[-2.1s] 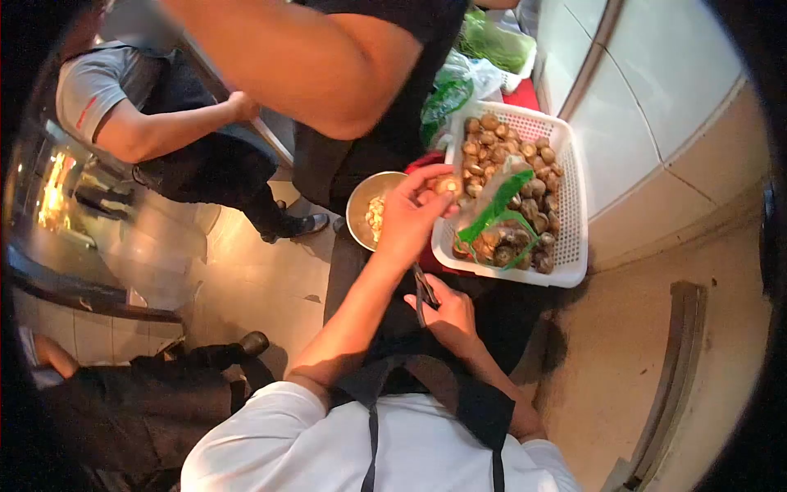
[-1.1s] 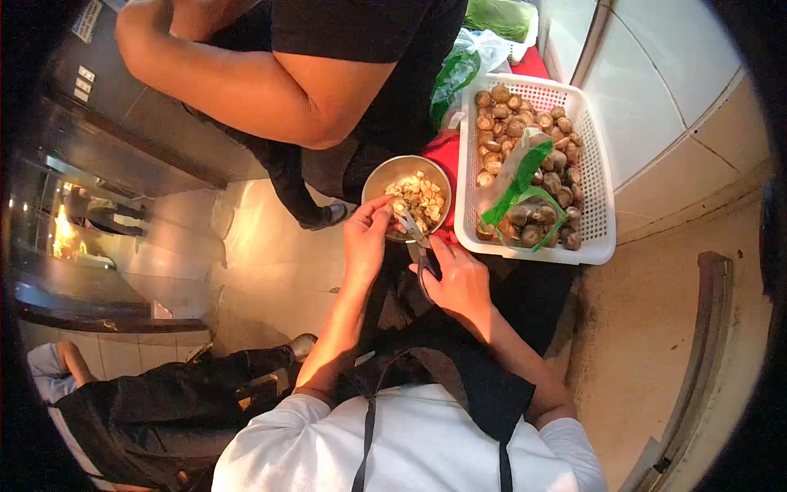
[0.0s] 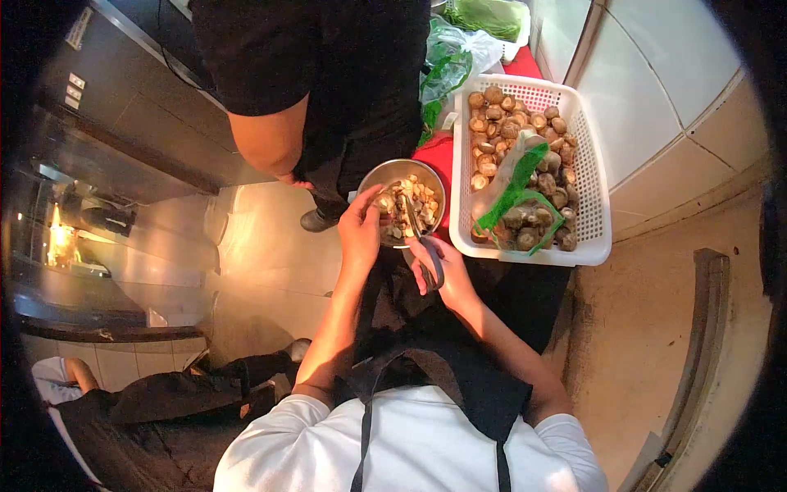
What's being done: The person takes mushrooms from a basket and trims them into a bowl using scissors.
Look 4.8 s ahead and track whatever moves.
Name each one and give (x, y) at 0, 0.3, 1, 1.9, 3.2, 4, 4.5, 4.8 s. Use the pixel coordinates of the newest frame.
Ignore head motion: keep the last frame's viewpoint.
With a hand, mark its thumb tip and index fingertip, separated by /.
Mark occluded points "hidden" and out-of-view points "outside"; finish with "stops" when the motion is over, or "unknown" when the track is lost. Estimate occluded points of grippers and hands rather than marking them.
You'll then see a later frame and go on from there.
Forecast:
black-handled scissors: (421, 244) (419, 257) (420, 269) hidden (417, 243) (415, 246) (426, 261) (419, 263)
shiitake mushroom: (382, 208) (383, 198) (462, 121) hidden hidden hidden hidden hidden
shiitake mushroom: hidden hidden hidden hidden (387, 197) (393, 211) (346, 188) (351, 225)
left hand: (376, 201)/(379, 189) (383, 203)/(382, 181) (453, 126)/(453, 103) (512, 221)/(510, 219) (375, 194)/(381, 183) (386, 204)/(393, 197) (333, 187)/(342, 179) (336, 220)/(345, 214)
right hand: (413, 242)/(408, 247) (405, 259)/(409, 248) (406, 272)/(418, 249) (412, 267)/(412, 249) (412, 267)/(428, 234) (409, 264)/(423, 237) (413, 271)/(426, 246) (409, 279)/(421, 252)

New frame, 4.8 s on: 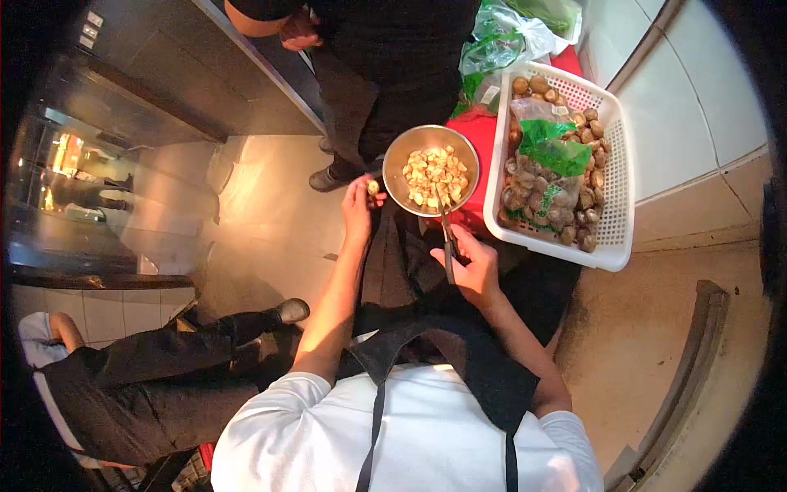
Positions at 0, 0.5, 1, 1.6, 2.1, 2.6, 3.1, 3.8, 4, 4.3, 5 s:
black-handled scissors: (448, 239) (445, 265) (499, 298) (492, 291) hidden hidden hidden hidden (500, 265) (498, 263) (496, 257)
left hand: (358, 180)/(368, 176) (461, 120)/(463, 97) (427, 223)/(427, 215) (427, 231)/(424, 225) (452, 253)/(449, 253) (447, 246)/(443, 245) (444, 244)/(440, 244) (459, 276)/(458, 270) (459, 208)/(456, 193) (622, 324)/(646, 296) (589, 151)/(582, 145)
right hand: (435, 254)/(451, 227) (448, 288)/(453, 260) (498, 319)/(504, 292) (494, 314)/(499, 284) (490, 311)/(493, 299) (499, 298)/(502, 289) (501, 293)/(506, 284) (502, 274)/(511, 252) (500, 277)/(509, 270) (492, 274)/(499, 265) (500, 270)/(506, 258)

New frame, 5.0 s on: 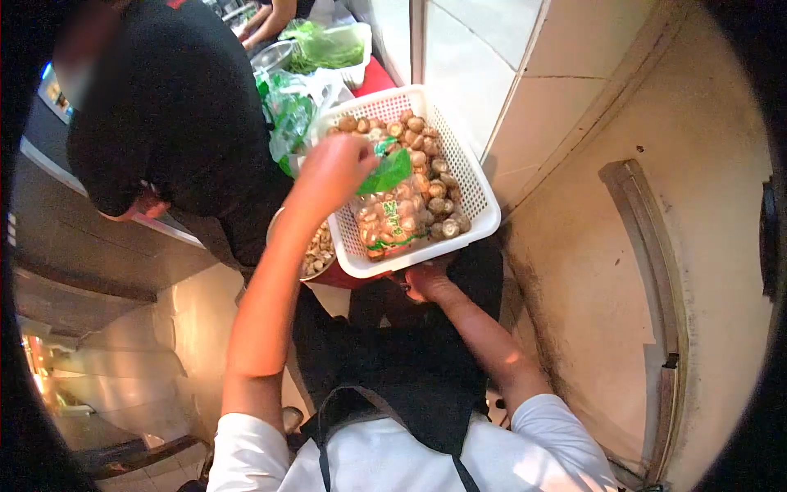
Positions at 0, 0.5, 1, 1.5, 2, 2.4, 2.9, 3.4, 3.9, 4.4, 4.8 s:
black-handled scissors: (401, 284) (398, 280) (371, 321) (319, 286) (315, 283) (310, 282) (308, 284) (316, 273) (308, 285) (318, 289) (345, 320)
shiitake mushroom: hidden hidden (304, 223) (284, 256) (289, 255) (285, 251) (288, 251) (283, 249) (289, 250) (283, 238) hidden
left hand: (377, 164)/(371, 163) (389, 177)/(388, 171) (296, 226)/(300, 216) (277, 252)/(278, 239) (278, 259)/(285, 249) (275, 255)/(282, 245) (280, 258)/(284, 247) (274, 254)/(277, 244) (286, 258)/(282, 243) (287, 233)/(281, 223) (368, 139)/(364, 141)
right hand: (410, 292)/(411, 279) (411, 293)/(409, 282) (384, 338)/(378, 313) (330, 312)/(332, 283) (324, 307)/(326, 279) (317, 306)/(323, 282) (311, 303)/(320, 280) (309, 279)/(309, 289) (302, 289)/(308, 298) (311, 293)/(316, 303) (334, 326)/(341, 323)

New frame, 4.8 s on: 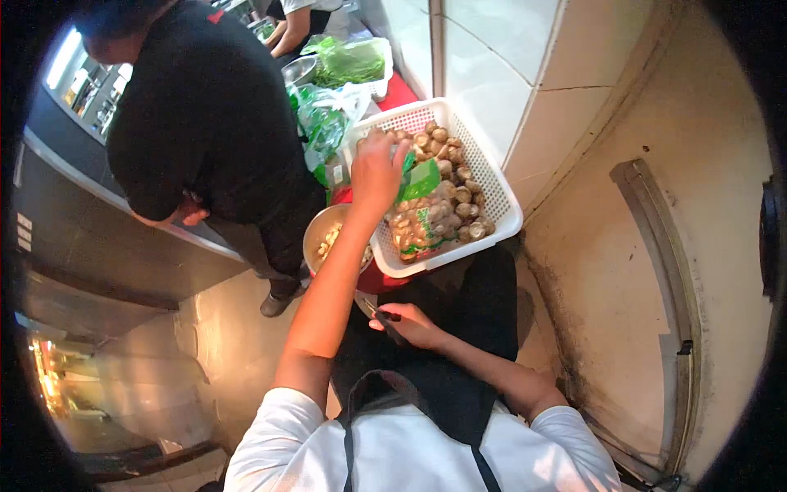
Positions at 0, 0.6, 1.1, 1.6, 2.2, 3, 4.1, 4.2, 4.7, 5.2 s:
black-handled scissors: (381, 319) (387, 308) (372, 318) (354, 288) (343, 283) (353, 281) (379, 307) stops
shiitake mushroom: hidden hidden (320, 237) (322, 259) (322, 259) (326, 250) hidden hidden hidden hidden
left hand: (403, 149)/(398, 151) (414, 186)/(412, 180) (312, 238)/(312, 224) (311, 262)/(314, 251) (313, 259)/(316, 251) (323, 247)/(322, 243) (406, 186)/(404, 187) (407, 191)/(405, 193) (409, 185)/(406, 186) (319, 218)/(321, 207)
right hand: (372, 324)/(377, 321) (383, 320)/(388, 312) (379, 337)/(378, 313) (361, 309)/(365, 281) (342, 301)/(350, 282) (345, 284)/(346, 291) (369, 319)/(368, 306) (371, 321)/(369, 305) (376, 321)/(373, 297) (373, 323)/(376, 294)

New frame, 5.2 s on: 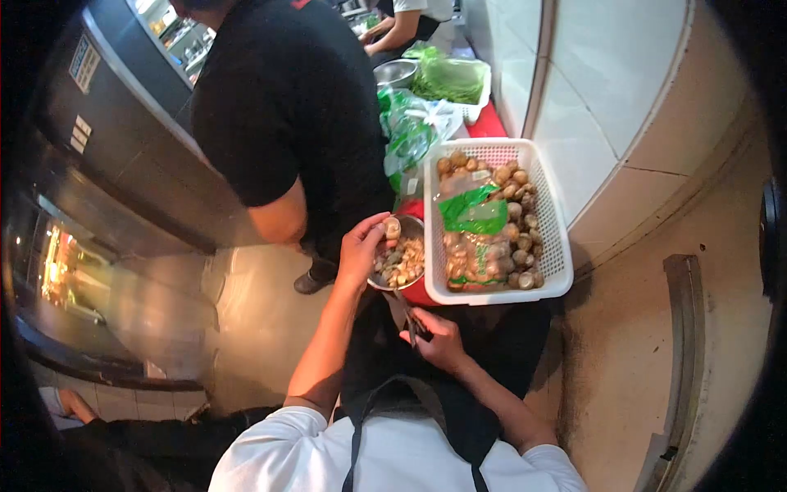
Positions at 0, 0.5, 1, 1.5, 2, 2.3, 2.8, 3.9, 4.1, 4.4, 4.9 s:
black-handled scissors: (411, 320) (393, 300) (393, 298) (402, 297) (415, 328) (407, 325) (404, 327) (402, 313) (401, 301) (395, 302) (406, 299)
shiitake mushroom: (391, 229) (377, 263) (379, 267) (375, 259) hidden hidden hidden hidden hidden hidden hidden
shiitake mushroom: hidden hidden hidden hidden hidden hidden hidden (382, 255) (383, 264) (381, 271) (366, 254)
left hand: (384, 225)/(389, 215) (368, 265)/(370, 253) (372, 268)/(377, 260) (367, 259)/(371, 251) (474, 189)/(472, 180) (486, 231)/(478, 228) (483, 250)/(473, 244) (374, 256)/(382, 241) (375, 267)/(381, 250) (374, 273)/(381, 258) (364, 252)/(365, 245)
right hand: (402, 337)/(414, 311) (390, 323)/(404, 301) (390, 316)/(403, 299) (398, 300)/(391, 303) (403, 331)/(404, 320) (399, 340)/(404, 321) (398, 343)/(403, 330) (393, 330)/(407, 308) (395, 323)/(410, 301) (394, 322)/(408, 298) (395, 307)/(393, 305)

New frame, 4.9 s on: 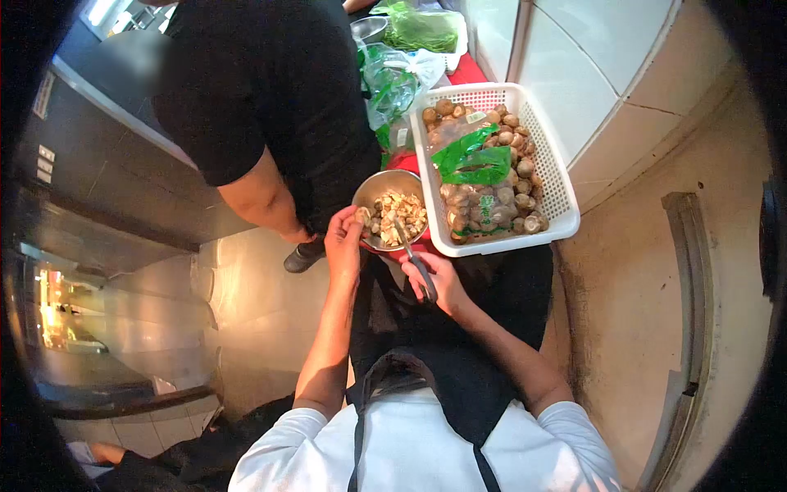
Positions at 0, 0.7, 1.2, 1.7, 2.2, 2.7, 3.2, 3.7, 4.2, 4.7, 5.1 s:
black-handled scissors: (413, 258) (414, 282) (416, 280) (416, 285) (411, 278) (403, 258) (404, 257) (412, 259) (411, 282) (412, 285) (418, 283)
shiitake mushroom: hidden hidden (485, 163) (404, 198) (370, 215) (378, 221) (380, 231) (372, 221) hidden hidden hidden
left hand: (360, 214)/(360, 206) (477, 178)/(472, 175) (488, 176)/(488, 164) (401, 194)/(404, 181) (359, 214)/(365, 205) (367, 222)/(371, 216) (370, 228)/(375, 224) (363, 219)/(365, 216) (471, 111)/(473, 116) (474, 187)/(469, 186) (471, 163)/(475, 152)
right hand: (404, 268)/(400, 266) (411, 298)/(412, 284) (413, 300)/(416, 285) (409, 299)/(409, 276) (404, 293)/(412, 270) (404, 279)/(414, 254) (405, 279)/(414, 255) (402, 266)/(403, 271) (404, 292)/(408, 278) (408, 300)/(409, 282) (412, 298)/(417, 281)

